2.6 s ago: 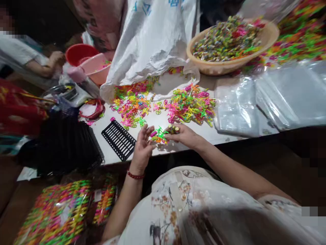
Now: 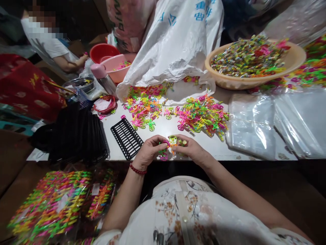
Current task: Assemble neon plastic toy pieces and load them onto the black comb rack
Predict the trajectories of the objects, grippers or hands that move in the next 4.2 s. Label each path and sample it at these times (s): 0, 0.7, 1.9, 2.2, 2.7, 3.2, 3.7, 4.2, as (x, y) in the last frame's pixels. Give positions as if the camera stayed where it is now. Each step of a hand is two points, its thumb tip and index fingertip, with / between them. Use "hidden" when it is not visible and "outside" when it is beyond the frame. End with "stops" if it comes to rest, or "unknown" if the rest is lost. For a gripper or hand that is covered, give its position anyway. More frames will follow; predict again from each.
green toy bicycle with magenta wheels: (164, 151) (164, 156) (162, 149) (163, 143) (160, 152) (161, 149) (161, 149) (164, 149)
orange toy bicycle: (172, 145) (172, 147) (176, 140) (170, 130) stops
bunch of small wrapped sticks: (181, 142) (181, 141) (182, 137) (182, 133) (174, 148) (176, 146) (182, 143) (180, 148)
left hand: (168, 145)/(166, 142) (170, 146)/(165, 147) (163, 140)/(160, 142) (159, 138)/(157, 137) (162, 141)/(165, 145) (159, 137)/(159, 142) (156, 137)/(158, 143) (161, 137)/(162, 142)
right hand: (171, 148)/(169, 139) (173, 148)/(170, 138) (176, 139)/(176, 130) (175, 133)/(173, 129) (170, 148)/(163, 141) (169, 147)/(169, 148) (172, 144)/(174, 144) (169, 148)/(170, 147)

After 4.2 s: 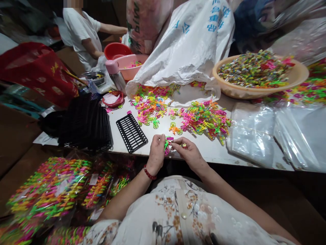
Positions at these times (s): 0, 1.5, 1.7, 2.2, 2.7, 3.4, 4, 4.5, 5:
orange toy bicycle: (175, 129) (175, 129) (177, 128) (173, 131) (176, 137) (189, 119) hidden hidden hidden
green toy bicycle with lime wheels: (155, 122) (155, 122) (155, 122) (155, 122) (155, 122) (155, 122) (155, 122) (163, 130) (169, 135)
bunch of small wrapped sticks: (182, 145) hidden hidden (188, 131) (183, 136) (172, 138) (165, 139) (172, 132) (174, 134)
left hand: (165, 133)/(165, 139) (172, 128)/(168, 130) (178, 128)/(171, 128) (174, 122)/(169, 126) (175, 126)/(173, 133) (165, 123)/(166, 129) (157, 122)/(155, 124) (163, 128)/(160, 131) (169, 128)/(166, 135)
right hand: (173, 144)/(173, 144) (212, 120)/(217, 110) (201, 125)/(200, 121) (185, 133)/(183, 130) (180, 137)/(180, 138) (195, 125)/(194, 122) (169, 140)/(165, 141) (172, 133)/(170, 133) (174, 134)/(173, 133)

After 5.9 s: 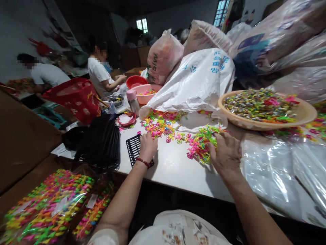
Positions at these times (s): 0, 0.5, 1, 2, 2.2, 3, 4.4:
pink toy bicycle with green wheels: hidden (152, 139) (156, 148) (172, 160) (173, 161) (176, 162) (182, 164)
left hand: (158, 139)/(156, 140) (152, 137)/(149, 139) (158, 148)/(154, 149) (173, 152)/(169, 156) (174, 151)/(171, 156) (174, 152)/(173, 155) (169, 144)/(166, 143)
right hand: (206, 143)/(208, 137) (178, 139)/(175, 138) (179, 127)/(177, 127) (179, 159)/(177, 158) (178, 161)/(175, 161) (180, 164)/(178, 163) (181, 155)/(180, 157)

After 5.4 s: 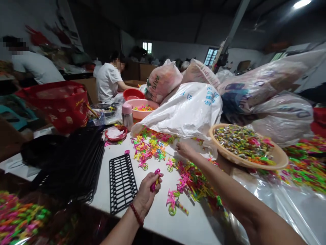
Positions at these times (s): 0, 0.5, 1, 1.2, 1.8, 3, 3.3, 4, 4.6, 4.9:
yellow toy bicycle with magenta wheels: (156, 180) (157, 176) (161, 181) (159, 180) (152, 185) (163, 202) (165, 203) (169, 207) hidden hidden
handful of small wrapped sticks: hidden hidden (177, 145) (178, 150) (168, 180) (179, 203) (178, 210) (184, 211) (186, 209) (186, 208)
left hand: (160, 174)/(156, 179) (159, 170)/(158, 174) (164, 180)/(162, 175) (161, 174)/(158, 176) (152, 177)/(151, 180) (165, 187)/(161, 195) (165, 187)/(160, 196) (169, 189)/(163, 200) (150, 164)/(147, 164) (144, 165)/(142, 160)

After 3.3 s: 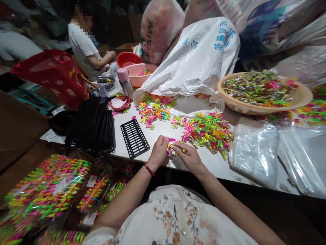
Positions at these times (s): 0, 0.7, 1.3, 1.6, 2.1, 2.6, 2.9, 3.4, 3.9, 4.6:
pink toy bicycle with lime wheels: hidden hidden hidden hidden hidden (139, 117) (168, 134) (177, 145) (173, 147) (177, 150)
handful of small wrapped sticks: (181, 150) (187, 149) (188, 149) (189, 149) (182, 151) (183, 153) (184, 143) (187, 146) (189, 148) (187, 151)
left hand: (170, 137)/(166, 144) (173, 137)/(169, 145) (155, 123)/(153, 124) (151, 126)/(148, 121) (148, 121)/(147, 119) (146, 120)/(143, 114) (167, 139)/(164, 128) (177, 137)/(175, 140) (174, 139)/(170, 143) (173, 137)/(171, 142)
right hand: (173, 147)/(171, 147) (176, 147)/(174, 148) (199, 141)/(196, 124) (187, 147)/(183, 138) (177, 151)/(173, 148) (176, 151)/(174, 154) (176, 141)/(174, 140) (175, 153)/(167, 148) (182, 144)/(178, 145) (179, 148)/(177, 149)

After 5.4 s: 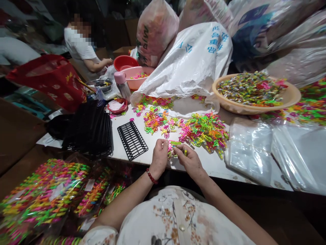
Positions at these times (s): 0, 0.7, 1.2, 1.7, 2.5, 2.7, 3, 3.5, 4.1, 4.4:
pink toy bicycle with lime wheels: (172, 148) (172, 149) (176, 143) stops
green toy bicycle with orange wheels: hidden hidden hidden (151, 135) (162, 145) (169, 150) (166, 150) (167, 152) (167, 155) (167, 156)
handful of small wrapped sticks: (183, 151) (178, 158) (189, 144) (181, 152) (178, 149) (179, 149) (176, 152) (176, 154) stops
right hand: (175, 148)/(174, 152) (173, 154)/(174, 160) (185, 141)/(185, 143) (173, 150)/(173, 152) (174, 150)/(172, 148) (174, 150)/(172, 148) (172, 153)/(169, 151) (172, 153)/(168, 150) (171, 157)/(168, 154) (171, 158)/(167, 155)

